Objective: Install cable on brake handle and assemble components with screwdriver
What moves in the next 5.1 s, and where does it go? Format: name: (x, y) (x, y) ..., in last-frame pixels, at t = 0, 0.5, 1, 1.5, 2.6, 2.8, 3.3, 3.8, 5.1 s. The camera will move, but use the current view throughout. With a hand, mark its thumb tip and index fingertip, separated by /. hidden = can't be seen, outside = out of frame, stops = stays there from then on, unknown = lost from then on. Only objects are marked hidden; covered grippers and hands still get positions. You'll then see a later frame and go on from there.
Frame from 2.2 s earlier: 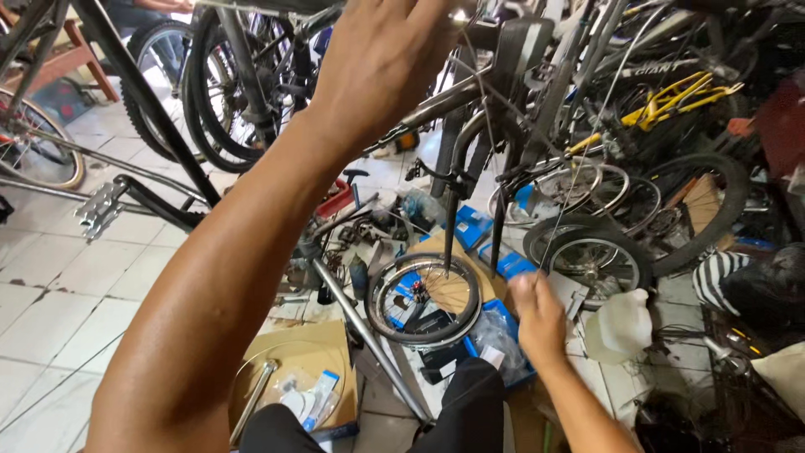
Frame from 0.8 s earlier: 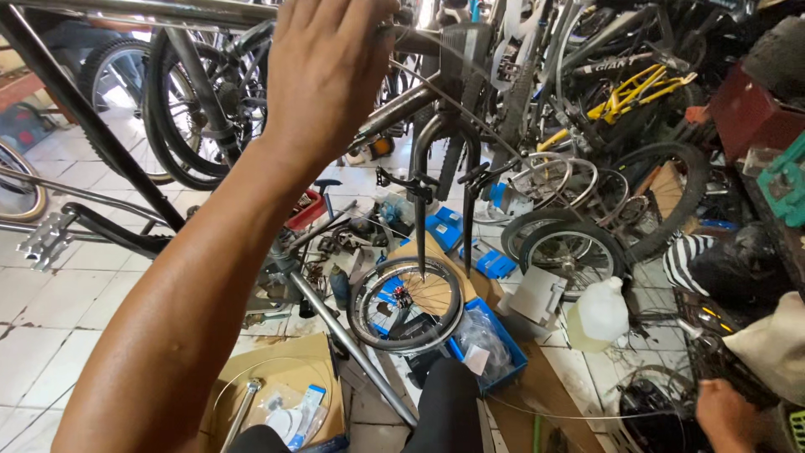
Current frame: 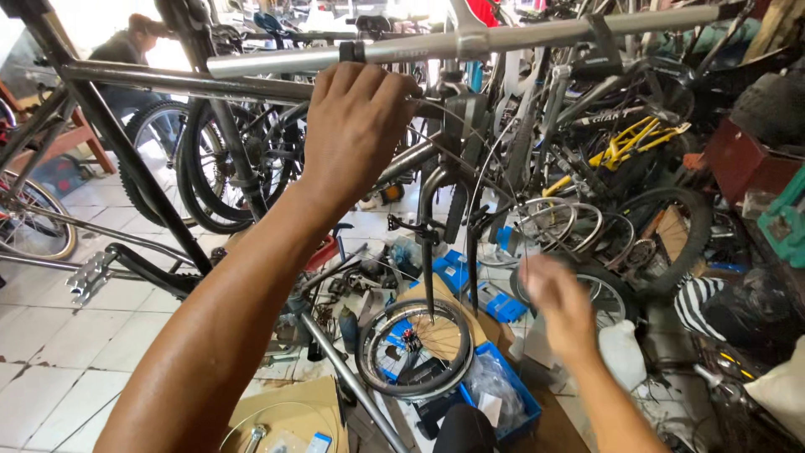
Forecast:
thin steel brake cable: (484, 176) (460, 187) (427, 259) (420, 276) stops
large clear plastic bag with label: (287, 444) (287, 444) (287, 444) (287, 444) outside outside (304, 431) (321, 431) outside
left hand: (414, 99)/(403, 92) (398, 117)/(401, 85) unknown
right hand: (529, 284)/(524, 262) (505, 113)/(489, 107) (479, 293)/(473, 279) (326, 414)/(317, 408) outside (317, 451)/(316, 449) (297, 411)/(297, 408) (323, 402)/(320, 399) outside

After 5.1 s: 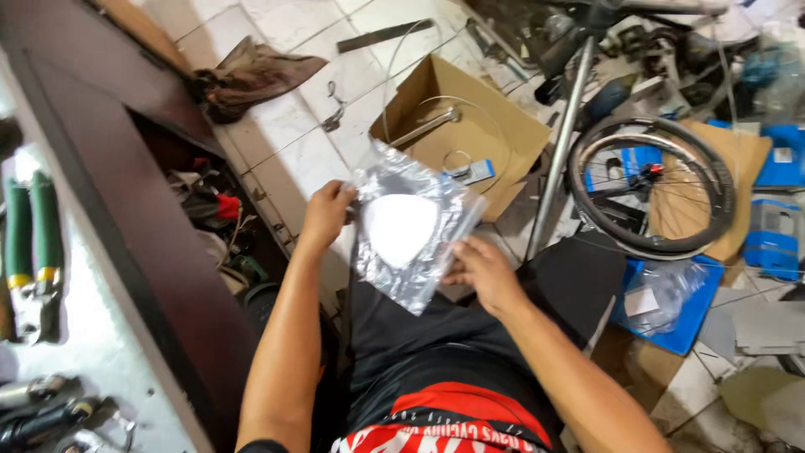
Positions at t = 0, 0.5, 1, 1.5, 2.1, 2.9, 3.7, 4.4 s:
large clear plastic bag with label: (405, 226) (445, 208) (561, 219) (411, 175) (338, 161) (364, 164) (465, 205) (511, 243)
small coiled wire ring: (457, 165) hidden hidden hidden (454, 164) (446, 145) (443, 155) (440, 163)
left hand: (356, 189)/(355, 188) (493, 215)/(480, 223) (540, 217)/(523, 223) (381, 178)/(373, 182) (353, 186)/(333, 180) (358, 174)/(354, 183) (431, 195)/(429, 184) (574, 319)/(569, 317)
right hand: (456, 248)/(453, 243) (501, 219)/(506, 234) (538, 240)/(546, 242) (470, 203)/(468, 202) (457, 189)/(462, 186) (468, 144)/(465, 147) (510, 201)/(513, 182) (504, 242)/(507, 219)

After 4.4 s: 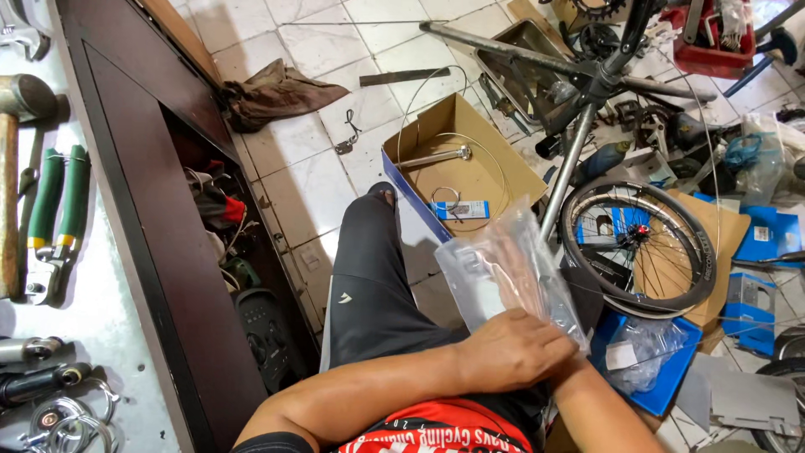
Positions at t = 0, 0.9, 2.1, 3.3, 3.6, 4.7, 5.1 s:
large clear plastic bag with label: (506, 277) (505, 282) (471, 177) stops
small clear parts packet: hidden hidden (513, 233) (496, 275) (498, 280) (501, 289) (503, 282)
left hand: (557, 351)/(553, 349) (452, 222)/(457, 224) (489, 212)/(497, 224) (497, 272)/(492, 275) (492, 267)/(488, 267) (497, 290)/(487, 290) (504, 280)/(494, 279)
right hand: (499, 274)/(504, 253) (501, 244)/(489, 243) (530, 221)/(527, 215) (505, 274)/(502, 267) (508, 284)/(500, 286) (513, 289)/(516, 289) (511, 288)/(501, 282)

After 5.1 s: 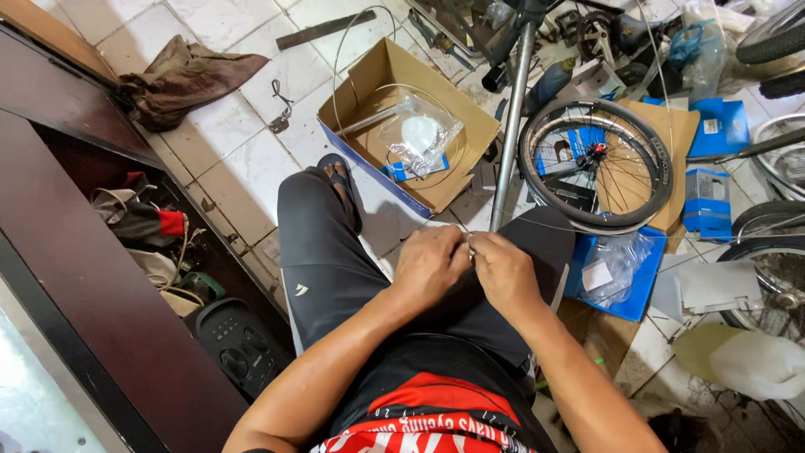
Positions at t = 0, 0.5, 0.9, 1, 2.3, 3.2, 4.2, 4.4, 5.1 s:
small clear parts packet: (468, 244) (476, 234) (468, 241) (465, 244) (467, 256) (464, 249) (456, 232) (452, 236) (462, 227)
left hand: (468, 243)/(458, 244) (456, 235)/(458, 218) (464, 243)/(464, 220) (467, 245)/(466, 221) (461, 264)/(471, 236) (462, 251)/(468, 222) (448, 236)/(450, 204) (453, 240)/(456, 208) (461, 230)/(462, 200)
right hand: (477, 248)/(466, 244) (490, 242)/(483, 234) (480, 249)/(475, 240) (475, 251)/(472, 241) (471, 265)/(469, 256) (472, 253)/(475, 251) (494, 235)/(488, 226) (471, 244)/(469, 235) (471, 239)/(473, 233)

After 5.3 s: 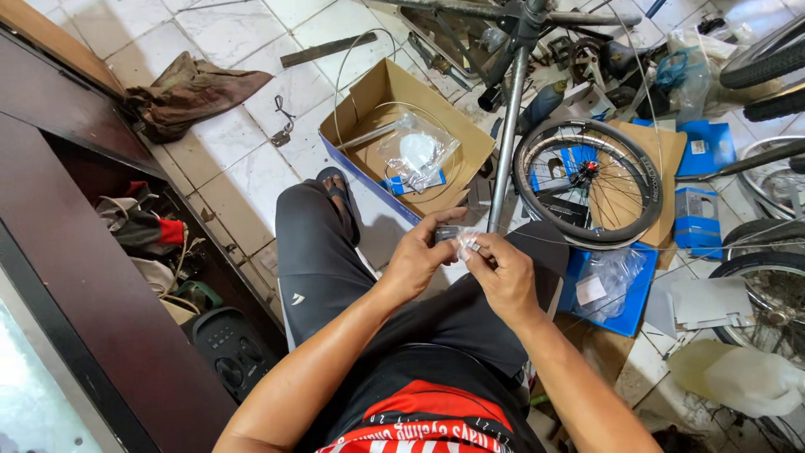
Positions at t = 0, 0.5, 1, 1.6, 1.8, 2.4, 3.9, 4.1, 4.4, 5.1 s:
small clear parts packet: (458, 239) (450, 245) (442, 235) (440, 230) (439, 233) (444, 238) hidden hidden hidden hidden
left hand: (457, 242)/(461, 210) (450, 249)/(456, 218) (435, 238)/(435, 229) (431, 232)/(427, 223) (437, 245)/(427, 213) (435, 239)/(436, 237) (491, 231)/(507, 242) (512, 245)/(502, 239) (529, 245)/(525, 229) (573, 212)/(557, 239)
right hand: (462, 249)/(465, 245) (458, 256)/(459, 247) (490, 227)/(485, 227) (457, 240)/(459, 239) (457, 246)/(459, 243) (454, 248)/(455, 244) (510, 240)/(508, 233) (531, 253)/(529, 245) (541, 250)/(536, 239) outside

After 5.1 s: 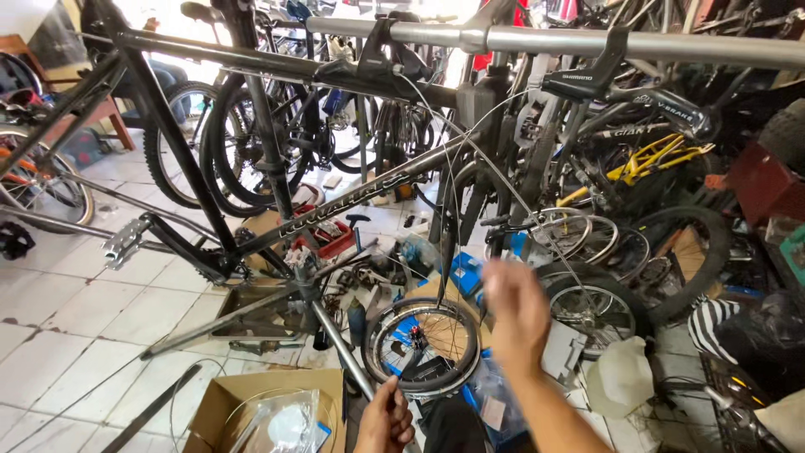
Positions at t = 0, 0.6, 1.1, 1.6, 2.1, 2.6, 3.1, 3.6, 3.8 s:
thin steel brake cable: (450, 189) (486, 202) (520, 385) (395, 416) (412, 424) outside (507, 451) (529, 432) (533, 430)
grey cable housing: (518, 201) (518, 201) (518, 201) (518, 201) (518, 201) (518, 201) (518, 201) (499, 221) (489, 218)
left hand: (394, 375)/(398, 400) (441, 446)/outside outside (391, 396)/(402, 415) (275, 401)/(283, 408) (344, 423)/(339, 438) (491, 384)/(478, 393) (554, 332)/(555, 359) (531, 310)/(519, 347)
right hand: (486, 283)/(477, 274) (482, 401)/(476, 420) (598, 333)/(596, 335) outside/(423, 434) (592, 435)/(581, 429) (664, 358)/(661, 357) (537, 362)/(552, 380) (602, 378)/(577, 370) (580, 372)/(573, 345)

